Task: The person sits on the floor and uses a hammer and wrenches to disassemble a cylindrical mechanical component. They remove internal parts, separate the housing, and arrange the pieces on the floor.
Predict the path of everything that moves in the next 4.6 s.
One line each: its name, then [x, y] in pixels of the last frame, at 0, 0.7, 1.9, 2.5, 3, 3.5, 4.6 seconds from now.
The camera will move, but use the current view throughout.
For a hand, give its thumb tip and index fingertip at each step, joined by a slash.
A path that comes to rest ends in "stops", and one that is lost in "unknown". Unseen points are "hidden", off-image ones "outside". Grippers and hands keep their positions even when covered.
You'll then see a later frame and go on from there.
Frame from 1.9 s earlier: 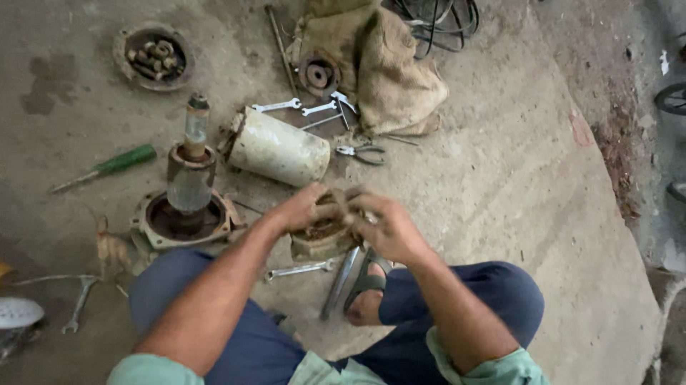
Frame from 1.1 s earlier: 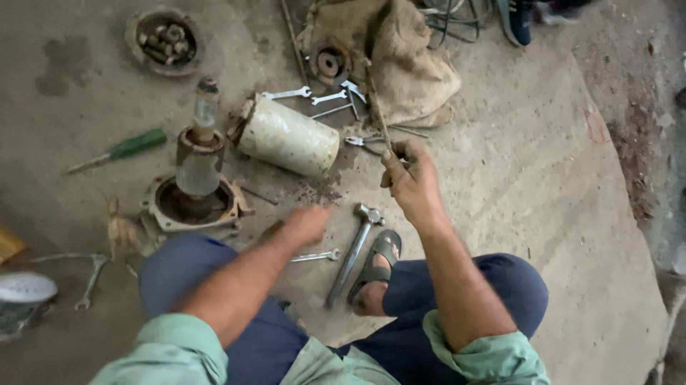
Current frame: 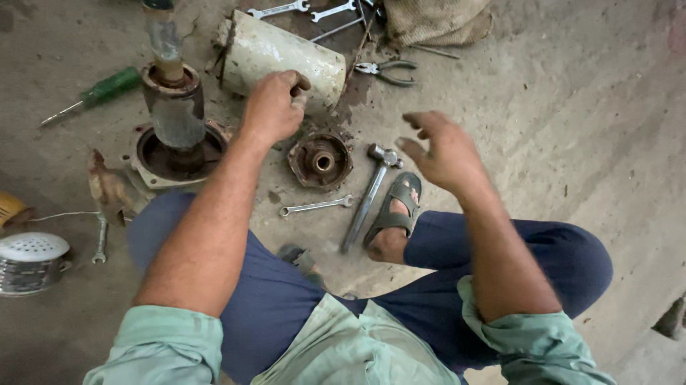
rusty end cover with central bushing: [320, 160] [320, 160] [320, 160] [320, 162] [321, 160] [327, 146] [327, 151]
left hand: [302, 95]/[303, 86] [260, 70]/[255, 50] [331, 196]/[326, 203] [332, 190]/[319, 191] [337, 187]/[323, 189] [316, 160]/[323, 161] [268, 157]/[266, 157]
right hand: [398, 142]/[405, 117] [376, 178]/[370, 149] [420, 205]/[407, 152] [405, 210]/[394, 158] [407, 209]/[393, 158] [410, 196]/[397, 151] [390, 160]/[368, 115]

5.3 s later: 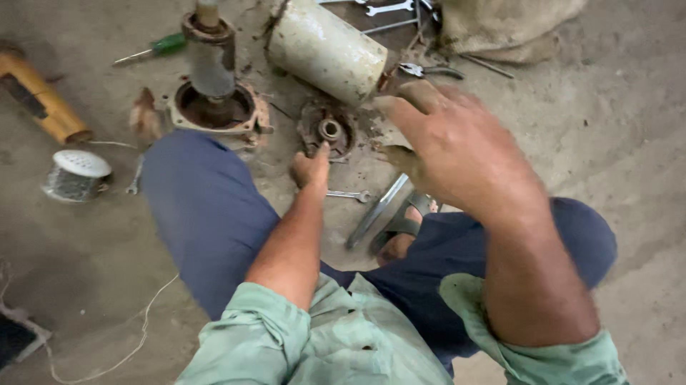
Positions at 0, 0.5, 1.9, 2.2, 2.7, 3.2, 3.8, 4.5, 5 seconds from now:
left hand: [324, 141]/[306, 152] [338, 140]/[314, 118] [356, 100]/[337, 81] [349, 110]/[337, 87] [331, 107]/[314, 69] [323, 110]/[312, 57] [332, 111]/[324, 63] [336, 131]/[324, 76] [357, 138]/[339, 96]
right hand: [388, 152]/[382, 100] [415, 131]/[423, 76] [513, 97]/[531, 57] [426, 141]/[430, 96] [371, 157]/[360, 134] [385, 121]/[373, 99] [364, 83]/[353, 55] [398, 33]/outside [403, 24]/outside

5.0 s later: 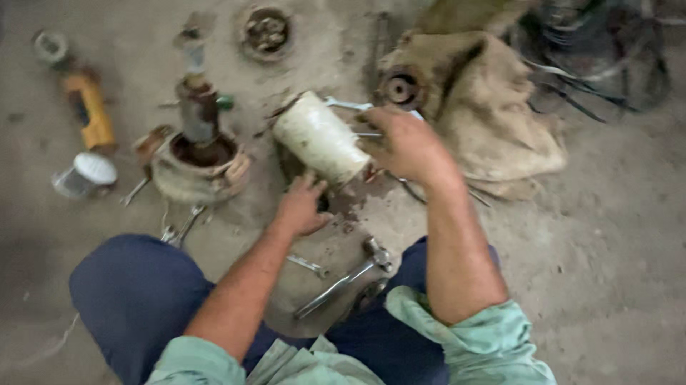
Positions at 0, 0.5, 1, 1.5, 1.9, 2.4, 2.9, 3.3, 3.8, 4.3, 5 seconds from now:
small round rusty bearing plate: [400, 89] [400, 89] [400, 89] [400, 89] [400, 89] [400, 89] [400, 89] [400, 89] [402, 92] [401, 96] [466, 224]
left hand: [329, 219]/[324, 181] [338, 278]/[341, 268] [277, 235]/[258, 232] [302, 222]/[282, 216] [300, 222]/[285, 211] [315, 186]/[287, 168] [349, 134]/[294, 160] [349, 141]/[288, 159] [350, 137]/[284, 151] [350, 138]/[289, 158] [349, 133]/[283, 151]
right hand: [360, 147]/[363, 118] [350, 160]/[348, 130] [331, 167]/[329, 139] [327, 169]/[322, 138] [388, 111]/[392, 88] [455, 68]/[461, 62] [470, 62]/[476, 59] [428, 61]/[450, 50] [380, 117]/[411, 59] [384, 122]/[401, 65] [452, 222]/[479, 193]

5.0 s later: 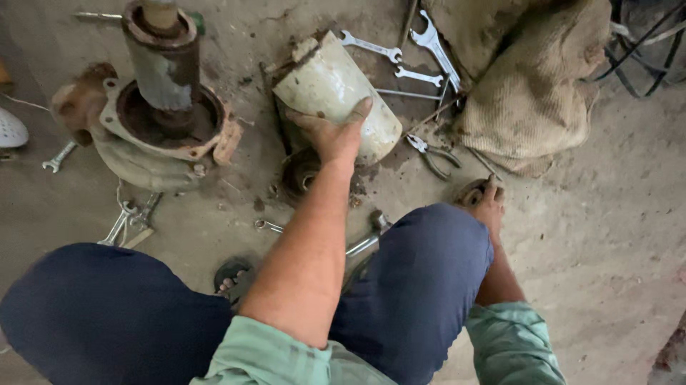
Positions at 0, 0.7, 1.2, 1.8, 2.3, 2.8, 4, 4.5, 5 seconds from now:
rusty end cover with central bushing: [302, 174] [302, 174] [302, 174] [302, 174] [302, 174] [302, 174] [320, 188] [355, 201] [415, 193]
left hand: [373, 90]/[277, 102] [370, 97]/[280, 95] [367, 102]/[279, 97] [356, 109]/[279, 107] [354, 111]/[273, 110] [360, 105]/[275, 102] [365, 103]/[279, 107] [361, 107]/[281, 109] [358, 109]/[281, 106]
right hand: [462, 193]/[496, 165] [352, 209]/[352, 199] [390, 149]/[395, 122] [440, 175]/[441, 166] [514, 218]/[495, 202] [457, 179]/[423, 186] [332, 184]/[338, 168] [378, 200]/[382, 201] [438, 188]/[443, 189]

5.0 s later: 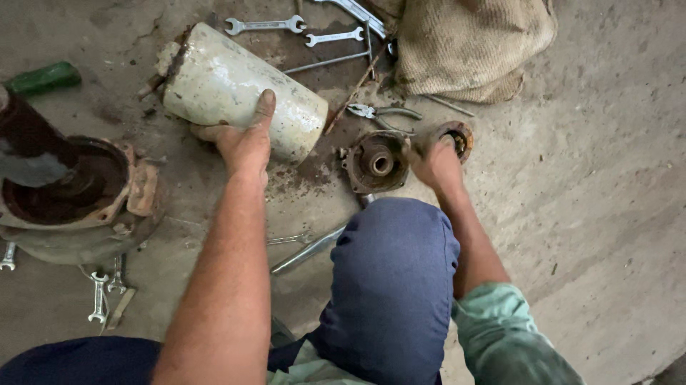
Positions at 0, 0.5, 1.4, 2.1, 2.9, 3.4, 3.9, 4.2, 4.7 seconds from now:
long thin rusty rod: [357, 88] [357, 88] [373, 82] [488, 167] [491, 168] [476, 168] [483, 164] [448, 158] [416, 165]
right hand: [402, 145]/[410, 145] [413, 42]/outside [369, 83]/[363, 77] [479, 171]/[485, 157] [467, 167]/[465, 172] [458, 171]/[458, 177] [471, 168]/[470, 164] [471, 171]/[466, 164] [416, 177]/[421, 174]

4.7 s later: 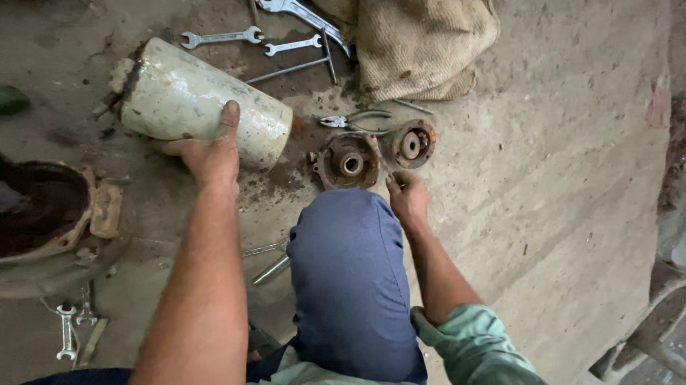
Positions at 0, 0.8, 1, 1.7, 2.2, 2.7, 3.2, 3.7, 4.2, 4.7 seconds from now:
off-white cylindrical motor housing: [206, 104] [201, 107] [197, 106] [195, 107] [216, 97] [227, 98] [230, 95] [258, 104] [295, 145] [256, 158]
long thin rusty rod: [385, 164] [392, 175] stops
left hand: [236, 106]/[168, 127] [229, 112]/[164, 136] [227, 109]/[158, 132] [229, 100]/[171, 121] [241, 92]/[160, 110] [156, 78]/[55, 38] [182, 58]/[129, 18] [247, 81]/[222, 34] [259, 191]/[313, 147] [169, 209]/[144, 157]
right hand: [386, 175]/[391, 172] [378, 139]/[379, 131] [446, 106]/[443, 95] [330, 170]/[323, 146] [338, 163]/[340, 137] [302, 212]/[296, 179] [334, 232]/[336, 205] [329, 224]/[333, 192] [315, 218]/[320, 194] [304, 208]/[316, 182]

